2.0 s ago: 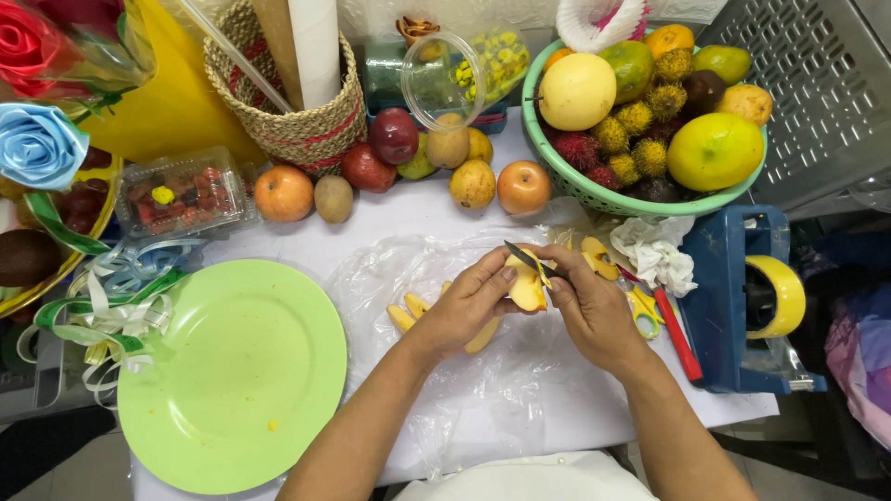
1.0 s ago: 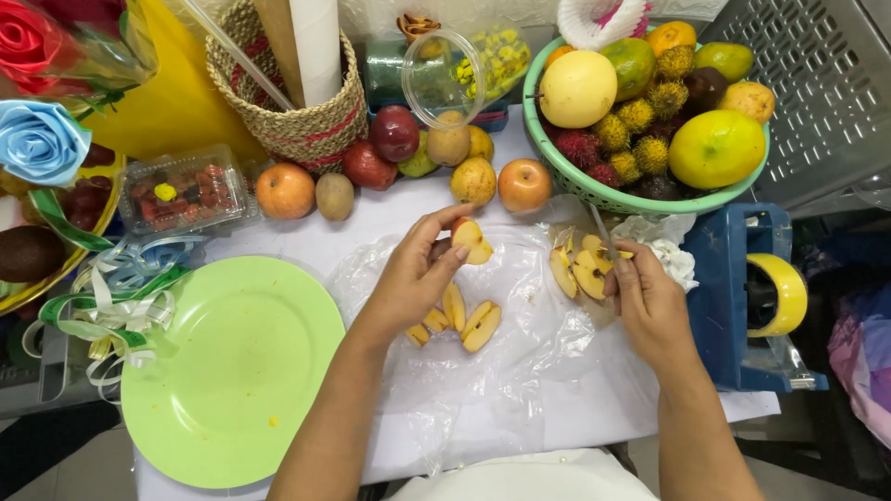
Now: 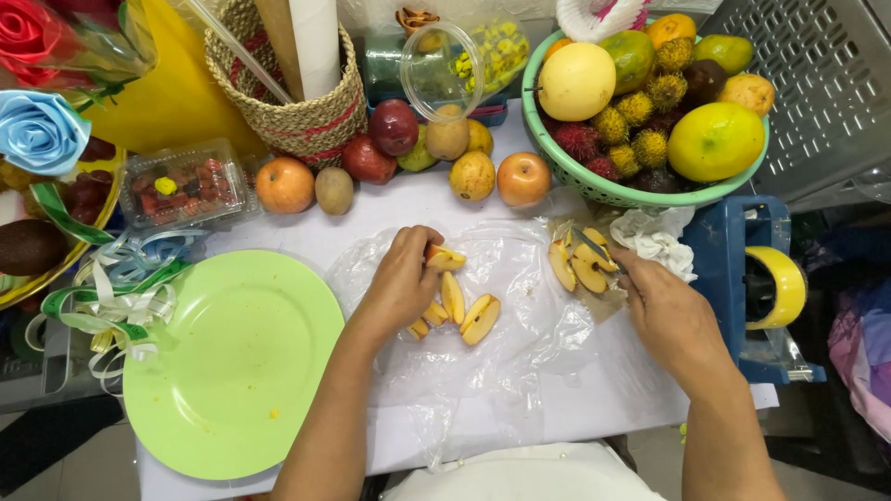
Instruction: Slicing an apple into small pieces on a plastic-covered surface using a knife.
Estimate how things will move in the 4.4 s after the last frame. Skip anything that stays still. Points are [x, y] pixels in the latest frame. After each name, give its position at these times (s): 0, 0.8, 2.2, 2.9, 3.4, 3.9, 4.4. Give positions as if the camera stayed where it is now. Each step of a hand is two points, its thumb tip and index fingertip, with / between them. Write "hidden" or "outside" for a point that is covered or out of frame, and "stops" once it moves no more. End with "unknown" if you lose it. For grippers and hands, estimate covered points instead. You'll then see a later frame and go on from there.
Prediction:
small paring knife: [601, 255] [621, 259] [507, 301] [549, 267] [541, 280] [532, 278] [538, 263]
apple wedge: [479, 319] [479, 319] [479, 319] [525, 263] [516, 262] stops
left hand: [430, 270]/[435, 241] [436, 273]/[438, 239] [449, 329]/[456, 329] [504, 277]/[502, 244] [502, 282]/[495, 252] [508, 285]/[501, 254] [514, 288]/[507, 259]
right hand: [626, 279]/[616, 260] [656, 292]/[638, 244] [519, 307]/[497, 292] [566, 287]/[548, 259] [559, 296]/[548, 251] [550, 291]/[534, 252] [553, 276]/[534, 249]

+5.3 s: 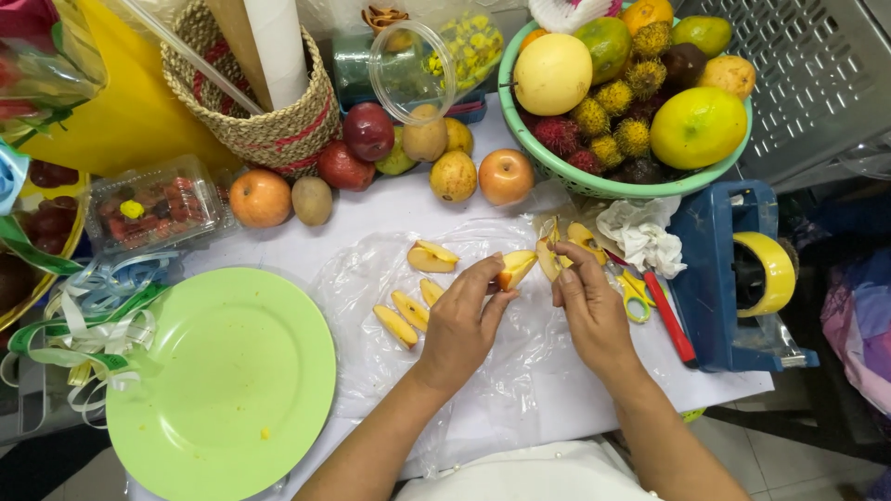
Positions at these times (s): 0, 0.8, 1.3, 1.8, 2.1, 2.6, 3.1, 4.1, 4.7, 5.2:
small paring knife: [557, 259] [546, 254] [590, 242] [615, 246] [550, 286] [475, 315] [489, 283] [493, 299] [501, 285] [498, 284]
apple wedge: [517, 267] [530, 270] [511, 259] [387, 256] [386, 261] [373, 267] stops
apple wedge: [432, 291] [432, 291] [432, 291] [432, 291] [432, 291] [432, 291] [441, 293] [452, 288] [466, 292] [472, 294]
left hand: [513, 291]/[504, 263] [529, 296]/[526, 269] [505, 288]/[494, 258] [386, 276]/[368, 255] [387, 277]/[369, 252] [405, 279]/[401, 282] [434, 285]/[430, 268] [480, 300]/[444, 254] [481, 299]/[458, 269] [480, 299]/[468, 275]
right hand: [572, 270]/[554, 245] [563, 275]/[552, 254] [604, 254]/[594, 244] [619, 253]/[620, 238] [522, 303]/[530, 280] [452, 328]/[460, 299] [473, 303]/[476, 288] [514, 312]/[493, 275] [522, 302]/[500, 270] [517, 297]/[499, 279]

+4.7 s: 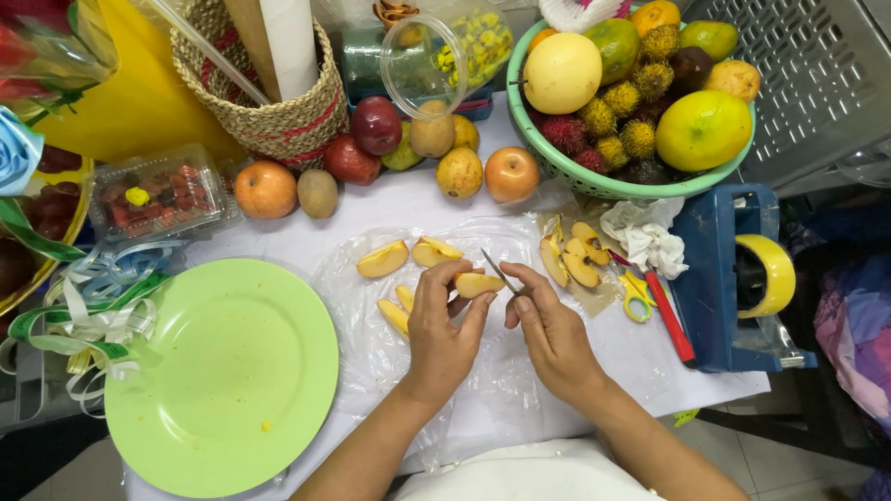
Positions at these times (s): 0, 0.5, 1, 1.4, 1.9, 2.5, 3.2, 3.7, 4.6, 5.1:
small paring knife: [507, 281] [504, 280] [587, 255] [592, 256] [484, 261] [451, 228] [500, 250] [515, 288] stops
apple wedge: [477, 284] [483, 286] [427, 267] [308, 290] [238, 321] [246, 322] [240, 325] [236, 327] [236, 327] [216, 333]
crumpled white tissue: [647, 237] [647, 237] [647, 237] [647, 237] [647, 237] [647, 237] [647, 237] [629, 226] [335, 333] [285, 378]
left hand: [487, 294]/[465, 264] [486, 294]/[476, 270] [422, 276]/[409, 249] [298, 300]/[284, 279] [232, 338]/[218, 318] [240, 334]/[229, 321] [247, 335]/[221, 310] [232, 351]/[194, 320] [362, 366]/[337, 330] [269, 400]/[253, 369]
right hand: [528, 298]/[506, 266] [522, 293]/[505, 275] [593, 265]/[581, 248] [603, 273]/[598, 250] [477, 283]/[477, 248] [454, 269]/[454, 241] [504, 272]/[502, 244] [646, 251]/[641, 218] [372, 343]/[350, 319] [261, 314]/[240, 318]

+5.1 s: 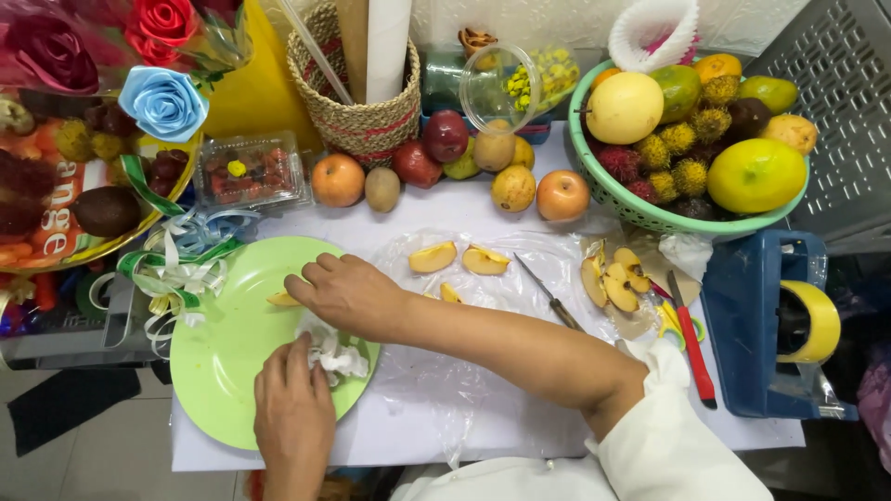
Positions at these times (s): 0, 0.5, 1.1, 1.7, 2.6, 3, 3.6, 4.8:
apple wedge: [284, 298] [295, 304] [339, 300] [333, 305] [330, 304] [331, 304] [307, 299] [309, 293]
crumpled white tissue: [334, 351] [320, 337] [327, 271] [270, 302] [335, 360] [258, 402] [324, 389] [665, 251]
left hand: [317, 369]/[308, 337] [313, 365]/[300, 346] [305, 276]/[306, 255] [245, 303]/[241, 303] [312, 361]/[321, 351] [228, 410]/[224, 417] [292, 405]/[311, 387] [447, 342]/[420, 294]
right hand: [322, 288]/[306, 288] [322, 294]/[315, 293] [371, 310]/[363, 307] [368, 317]/[356, 308] [361, 313]/[356, 306] [368, 309]/[360, 312] [346, 299]/[328, 293] [678, 264]/[671, 240]

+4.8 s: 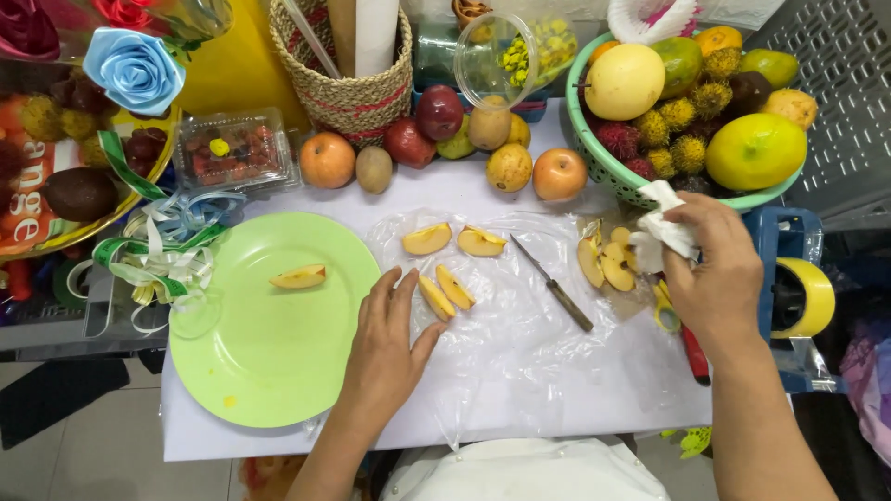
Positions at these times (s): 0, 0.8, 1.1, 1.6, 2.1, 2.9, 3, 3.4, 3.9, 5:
small paring knife: [551, 283] [551, 283] [551, 283] [559, 264] [520, 293] [505, 283] [504, 283] [505, 283] [518, 261] [541, 260]
apple wedge: [434, 296] [431, 289] [447, 275] [481, 261] [481, 265] [479, 268] [480, 268] [483, 271] [486, 279] [263, 311]
crumpled white tissue: [663, 228] [684, 244] stops
left hand: [442, 324]/[413, 275] [451, 310]/[409, 260] [468, 304]/[415, 234] [501, 293]/[472, 227] [505, 294]/[474, 228] [504, 295]/[467, 232] [505, 298]/[469, 234] [504, 305]/[476, 241] [506, 312]/[484, 251] [293, 322]/[218, 293]
right hand: [675, 240]/[670, 216] [685, 262]/[698, 242] [608, 304]/[603, 290] [572, 286]/[565, 255] [537, 301]/[507, 275] [523, 295]/[502, 275] [522, 295]/[501, 274] [522, 292]/[503, 272] [531, 273]/[514, 246] [550, 272]/[541, 251]

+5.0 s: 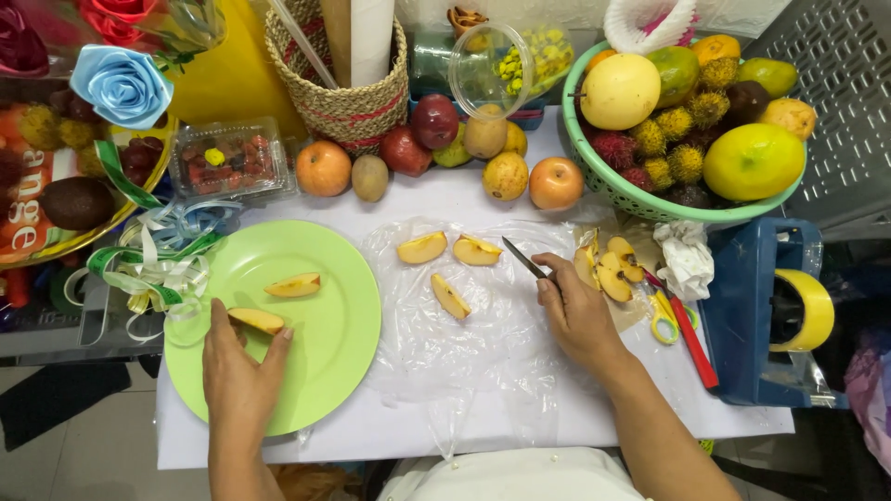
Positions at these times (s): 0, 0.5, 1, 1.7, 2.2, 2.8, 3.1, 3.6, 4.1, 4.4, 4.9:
small paring knife: [536, 270] [533, 273] [530, 275] [530, 275] [526, 274] [527, 274] [528, 266] [505, 288] [497, 284] [499, 283] [499, 276]
apple wedge: [256, 320] [252, 289] stops
apple wedge: [450, 295] [450, 295] [450, 295] [450, 295] [450, 295] [463, 297] [477, 271] [471, 273] [465, 280] [473, 283] [474, 282]
left hand: [287, 331]/[212, 301] [273, 311]/[225, 263] [319, 316]/[284, 261] [293, 278]/[271, 256] [458, 321]/[423, 265] [476, 313]/[444, 249] [500, 295]/[461, 230] [500, 302]/[466, 231] [498, 302]/[468, 238] [501, 308]/[474, 246] [504, 300]/[478, 238]
right hand: [545, 283]/[536, 261] [541, 287]/[534, 266] [537, 281]/[528, 262] [537, 283]/[528, 267] [533, 291]/[526, 269] [536, 284]/[524, 266] [539, 276]/[525, 254] [517, 291]/[492, 266] [512, 296]/[486, 267] [512, 290]/[490, 266] [519, 287]/[499, 258]

